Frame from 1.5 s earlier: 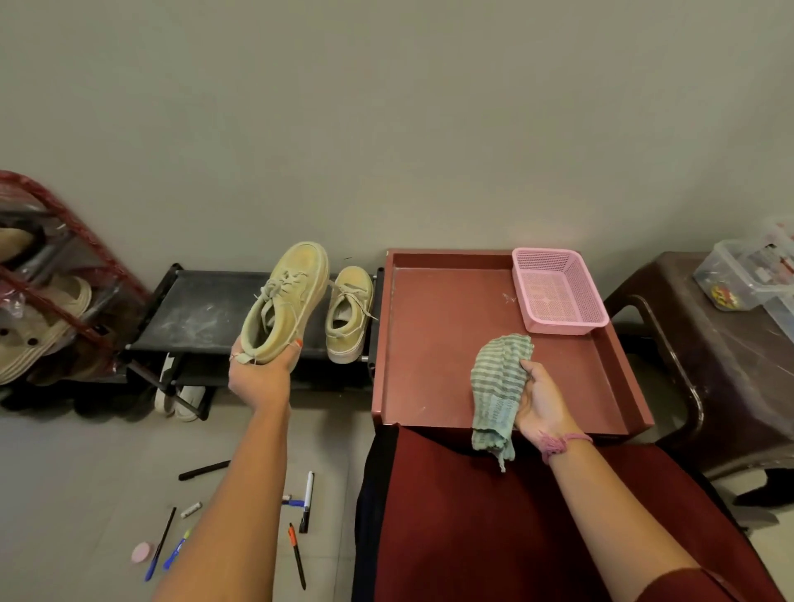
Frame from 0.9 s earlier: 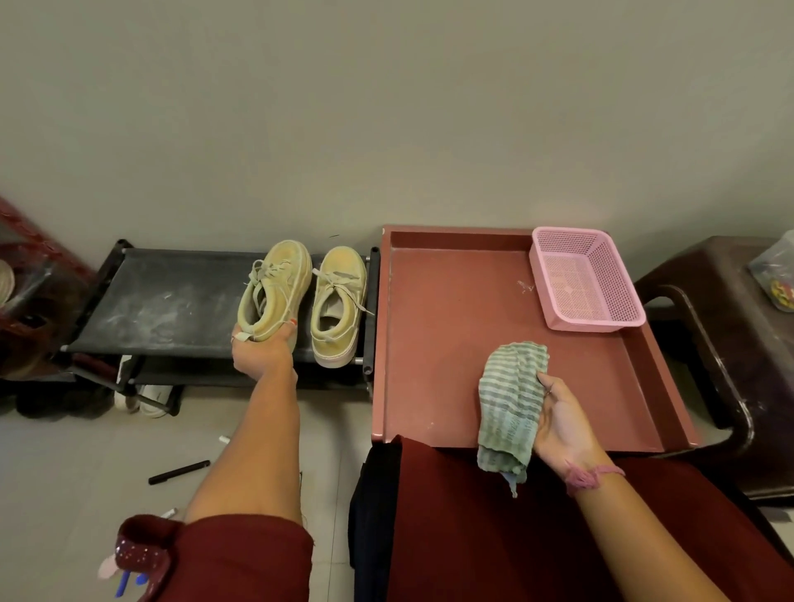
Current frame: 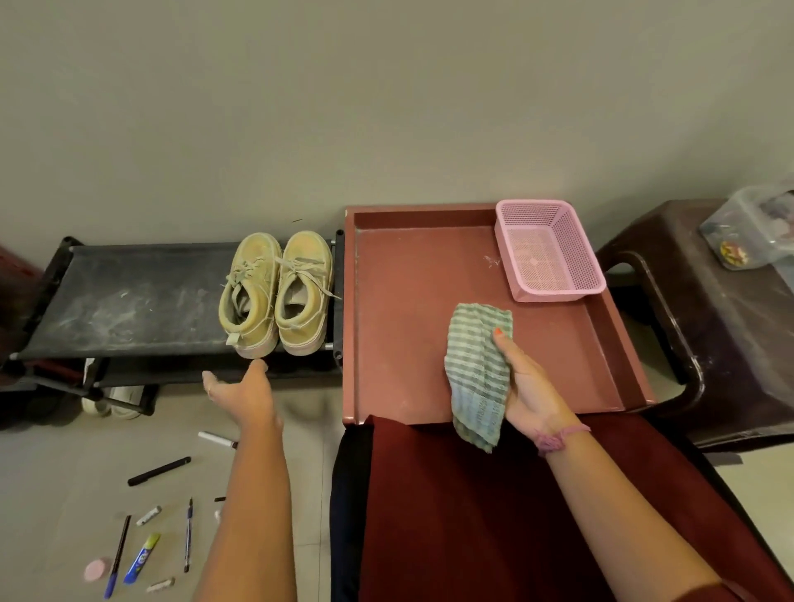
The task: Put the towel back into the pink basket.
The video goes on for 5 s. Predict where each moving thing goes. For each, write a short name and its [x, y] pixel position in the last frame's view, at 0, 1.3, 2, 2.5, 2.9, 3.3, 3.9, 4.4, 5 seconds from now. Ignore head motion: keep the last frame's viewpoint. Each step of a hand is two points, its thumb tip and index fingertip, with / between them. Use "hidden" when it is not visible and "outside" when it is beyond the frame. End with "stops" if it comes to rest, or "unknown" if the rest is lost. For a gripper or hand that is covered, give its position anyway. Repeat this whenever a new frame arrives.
green striped towel: [478, 372] [581, 441] [583, 468] [563, 462] [568, 449] [596, 386] [588, 353] [580, 260] [537, 253]
left hand: [265, 367]/[207, 376] [557, 431]/[576, 392] [534, 418]/[582, 387] [555, 407]/[605, 392] [588, 405]/[581, 327] [631, 390]/[570, 339] [631, 388]/[597, 368] [599, 287]/[585, 264] [557, 280]/[539, 291]
right hand: [495, 332]/[470, 335] [637, 427]/[637, 406] [614, 435]/[623, 389] [594, 397]/[599, 373] [594, 394]/[580, 341] [657, 318]/[610, 321] [598, 265]/[580, 280] [591, 234]/[586, 212] [547, 250]/[535, 228]

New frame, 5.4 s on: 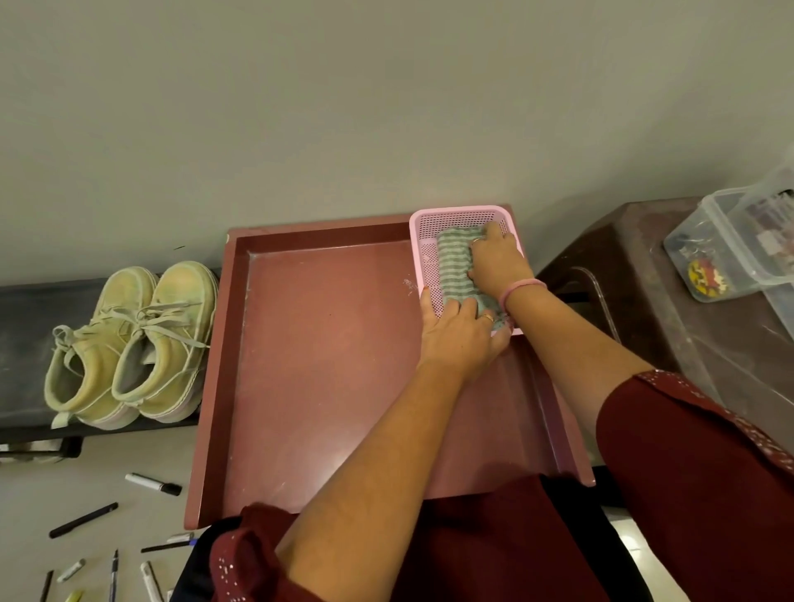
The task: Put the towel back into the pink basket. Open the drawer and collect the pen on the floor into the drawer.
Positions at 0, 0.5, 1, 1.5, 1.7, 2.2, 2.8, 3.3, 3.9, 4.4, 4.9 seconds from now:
reddish-brown drawer: hidden hidden hidden [385, 522] [385, 522] [391, 503] [399, 556] [404, 538] [409, 535] [408, 541] [401, 532]
left hand: [505, 321]/[486, 317] [505, 322]/[487, 323] [428, 340]/[433, 323] [324, 457]/[323, 438] [324, 510]/[324, 488] [330, 538]/[326, 514] [355, 583]/[350, 537] outside/[371, 590] outside/[375, 599] outside outside
right hand: [478, 256]/[475, 243] [466, 267]/[459, 245] [471, 265]/[464, 247] [438, 461]/[425, 465] [405, 524]/[394, 527] [412, 541]/[389, 496] [461, 588]/[440, 565] [456, 586]/[461, 556] [460, 597]/[464, 585] outside [751, 585]/[746, 583]

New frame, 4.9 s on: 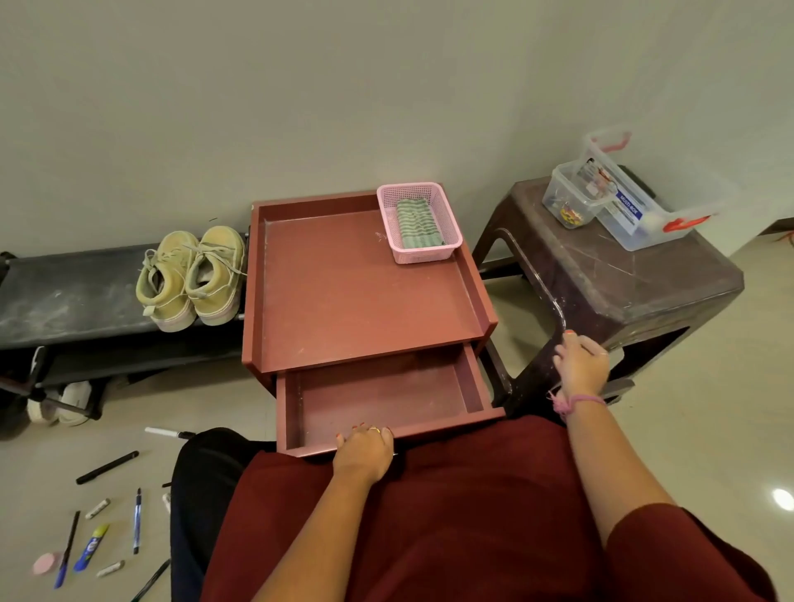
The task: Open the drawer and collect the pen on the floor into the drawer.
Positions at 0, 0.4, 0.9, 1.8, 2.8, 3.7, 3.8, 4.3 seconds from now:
reddish-brown drawer: [382, 401] [379, 402] [378, 402] [382, 400] [297, 361] stops
left hand: [377, 436]/[378, 442] [377, 430]/[381, 429] [380, 430]/[385, 414] [366, 419]/[366, 415] [112, 424]/[121, 422] [147, 504]/[150, 505] [149, 507]/[149, 509] [166, 523]/[163, 526]
right hand: [566, 335]/[567, 340] [575, 330]/[625, 339] [560, 314]/[601, 331] [475, 318]/[489, 327] [362, 423]/[377, 438] [198, 421]/[194, 428] [205, 429]/[203, 434] [225, 446]/[222, 453]

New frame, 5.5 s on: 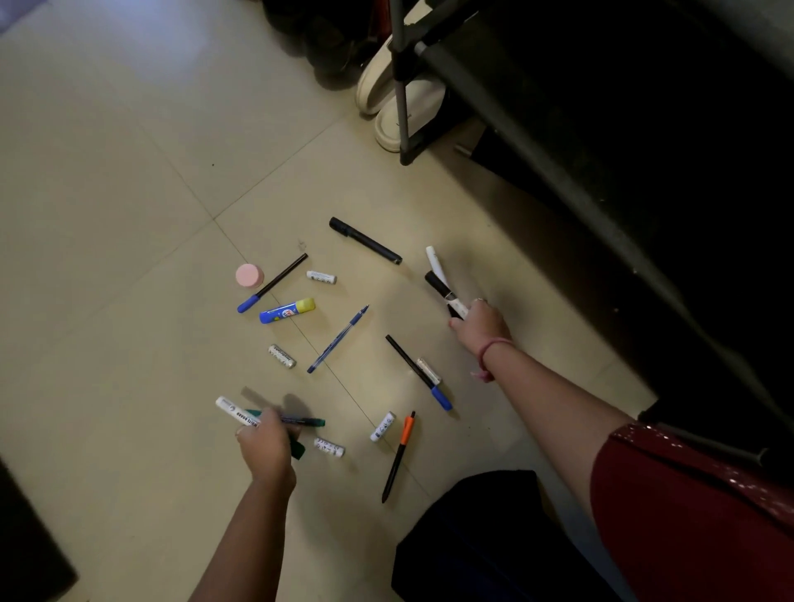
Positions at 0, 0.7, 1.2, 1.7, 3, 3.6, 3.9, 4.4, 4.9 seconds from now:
white marker with green cap: [258, 426] [413, 328] [466, 332] [479, 351] [479, 378] [498, 374] [563, 403] hidden hidden
white marker with black cap: [452, 299] [451, 311] [476, 303] [486, 318] [463, 341] [480, 333] [550, 348] hidden hidden
white marker with black cap: [440, 276] [416, 325] [479, 323] [491, 342] [486, 363] [507, 357] [583, 380] hidden hidden
black marker: [365, 240] [365, 240] [365, 240] [365, 240] [462, 349] [467, 338] [501, 337] outside hidden
dark marker with teal cap: [285, 420] [285, 420] [285, 420] [285, 420] [289, 418] [290, 395] [368, 366] hidden hidden
left hand: [278, 411]/[280, 417] [435, 325]/[426, 322] [395, 292]/[392, 272] [394, 294]/[393, 272] [265, 429]/[269, 411] [293, 417]/[280, 413] [379, 383]/[385, 363] unknown
right hand: [453, 321]/[467, 317] [433, 297]/[427, 320] [448, 301]/[455, 317] [459, 320]/[468, 332] [447, 364]/[441, 352] [456, 357]/[454, 349] [499, 392]/[508, 380] unknown

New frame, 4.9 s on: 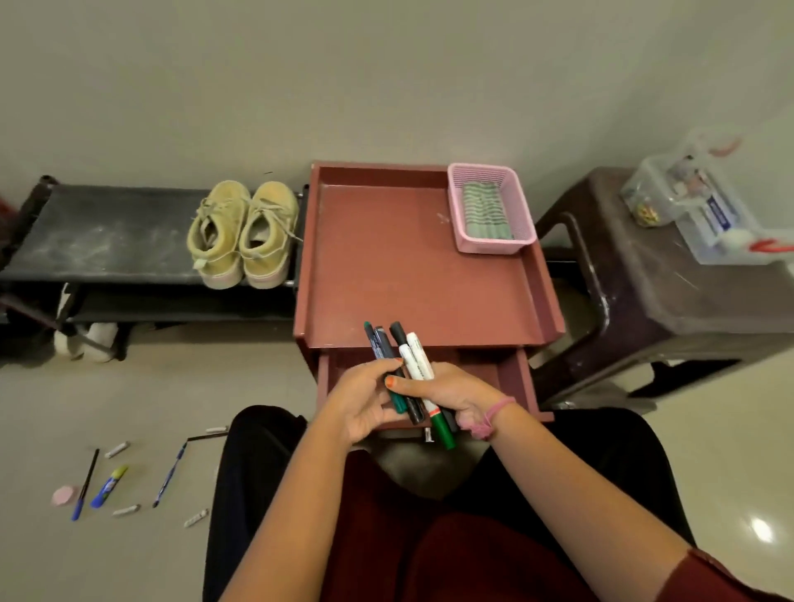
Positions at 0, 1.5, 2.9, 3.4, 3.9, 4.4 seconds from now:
white marker with green cap: [427, 396] [477, 389] [467, 383] [479, 388] stops
white marker with black cap: [413, 366] [472, 379] [476, 387] [488, 385] stops
white marker with black cap: [432, 380] [483, 385] [488, 380] [494, 384] stops
black marker: [399, 374] [450, 378] [459, 379] [471, 381] stops
dark marker with teal cap: [385, 367] [450, 378] [452, 376] [465, 379] [468, 380] [469, 384]
left hand: [403, 367]/[416, 367] [455, 387]/[454, 378] [470, 405]/[465, 396] [472, 404]/[462, 391] [465, 409]/[464, 396] [430, 396]/[431, 386]
right hand: [387, 386]/[388, 384] [470, 372]/[476, 378] [492, 392]/[488, 392] [516, 387]/[509, 388] [515, 388]/[505, 387] [506, 382]/[501, 388]

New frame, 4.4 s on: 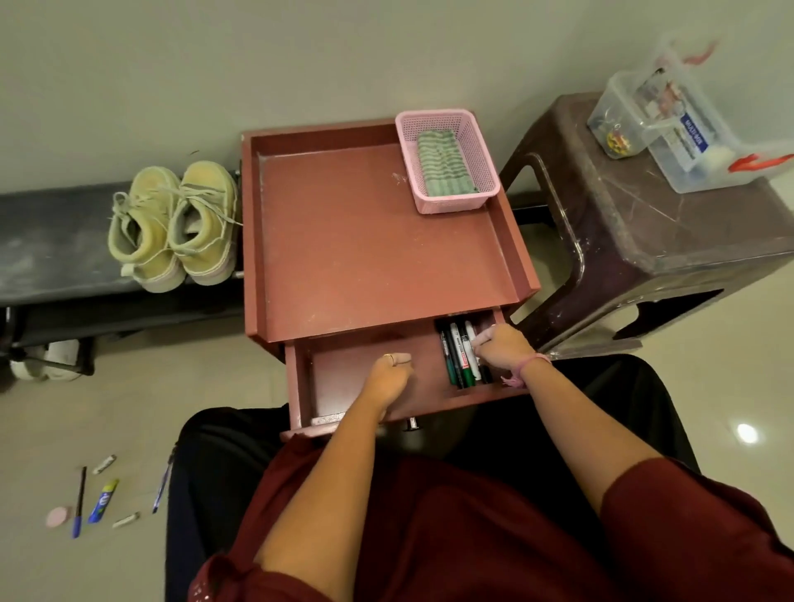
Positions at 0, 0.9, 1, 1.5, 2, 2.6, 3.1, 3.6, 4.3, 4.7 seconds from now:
orange and black pen: hidden [230, 474] [230, 474] [230, 474] [230, 474] [233, 465] [149, 485] [61, 533] [78, 544] [95, 512]
black pen with blue cap: hidden [207, 434] [207, 434] [207, 434] [207, 434] [210, 435] [215, 418] [215, 420] [211, 419] [180, 420]
slim blue patterned pen: [164, 482] [164, 482] [164, 482] [164, 482] [164, 482] [164, 482] [169, 472] [53, 525] [72, 535] [87, 509]
black pen with blue cap: [79, 501] [79, 501] [79, 501] [79, 501] [79, 501] [79, 501] [79, 501] [79, 501] [71, 520] [91, 487]
left hand: [408, 373]/[409, 362] [20, 482]/[26, 464] outside/[7, 495] [116, 517]/[125, 508] [194, 487]/[205, 484] [235, 475]/[236, 475] [156, 486]/[149, 486] [63, 536]/[62, 534] [84, 547]/[87, 554] [113, 503]/[122, 496]
right hand: [484, 349]/[480, 355] [106, 392]/[94, 396] [77, 406]/[65, 411] [174, 425]/[173, 429] [227, 428]/[222, 430] [219, 433]/[224, 425] [224, 426]/[228, 426] [224, 428]/[226, 425] [224, 427]/[222, 427] [199, 429]/[189, 431]

